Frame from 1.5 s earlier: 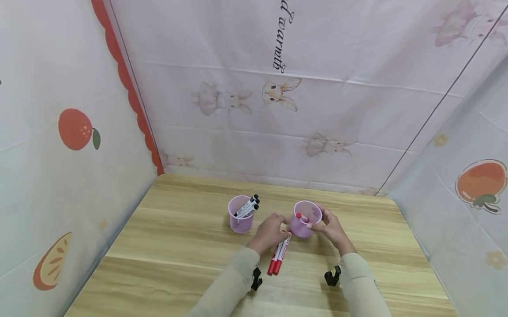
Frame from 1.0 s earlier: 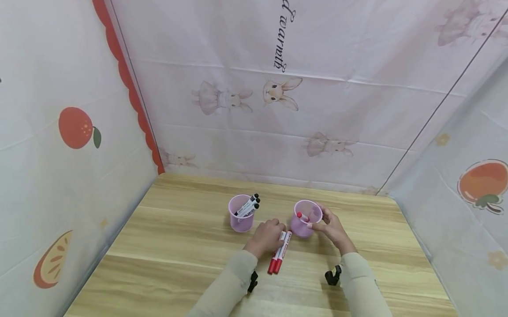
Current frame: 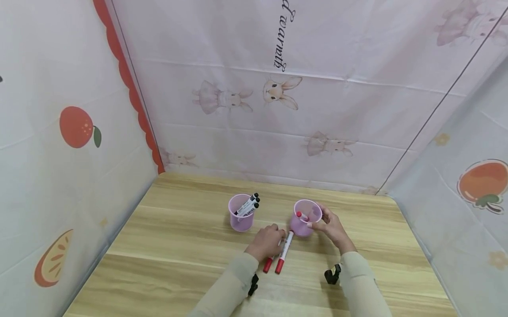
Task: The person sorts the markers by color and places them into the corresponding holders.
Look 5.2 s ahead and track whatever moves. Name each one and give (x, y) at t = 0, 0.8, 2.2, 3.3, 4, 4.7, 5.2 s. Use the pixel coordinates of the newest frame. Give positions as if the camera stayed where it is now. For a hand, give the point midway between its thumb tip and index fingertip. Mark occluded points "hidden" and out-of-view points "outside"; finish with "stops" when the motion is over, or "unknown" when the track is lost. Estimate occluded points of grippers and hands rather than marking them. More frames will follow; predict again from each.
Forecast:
white marker with red cap: (272, 253) (269, 249) (274, 232) (280, 221) (283, 213) (281, 207) (284, 203)
left hand: (278, 241) (274, 244) (279, 222) (279, 207) (278, 202) (276, 200) (278, 197)

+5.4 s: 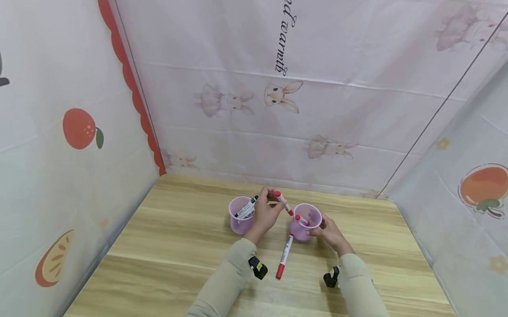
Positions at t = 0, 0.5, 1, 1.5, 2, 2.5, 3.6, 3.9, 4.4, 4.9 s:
white marker with red cap: (284, 203) (288, 205) (293, 208) (296, 212) (299, 215) stops
left hand: (278, 197) (281, 199) (286, 201) (289, 204) (291, 208) (292, 212) (293, 213) (291, 214) (290, 217) (289, 220)

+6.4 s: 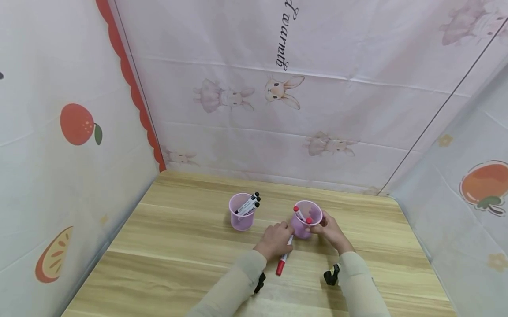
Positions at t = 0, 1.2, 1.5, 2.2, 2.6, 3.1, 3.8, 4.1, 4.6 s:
white marker with red cap: (285, 253) (283, 252) (282, 251) (282, 248) (281, 243) (282, 238) (285, 229) (284, 226) (284, 220)
left hand: (286, 241) (288, 243) (288, 243) (290, 239) (290, 232) (289, 224) (287, 219) (284, 215) (282, 212)

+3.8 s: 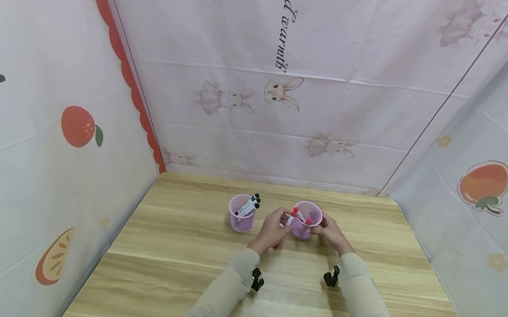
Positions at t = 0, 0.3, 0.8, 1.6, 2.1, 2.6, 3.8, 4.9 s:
white marker with red cap: (285, 230) (284, 226) (284, 221) (287, 216) (289, 213) (291, 208) (298, 212) (300, 211)
left hand: (287, 220) (284, 216) (282, 213) (282, 209) (283, 206) (283, 202) (289, 205) (295, 214)

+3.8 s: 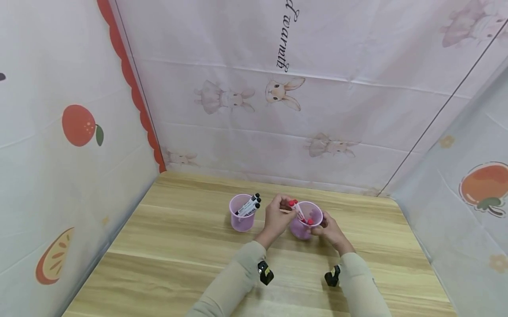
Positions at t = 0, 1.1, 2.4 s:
left hand: (290, 206) (296, 215) (297, 217)

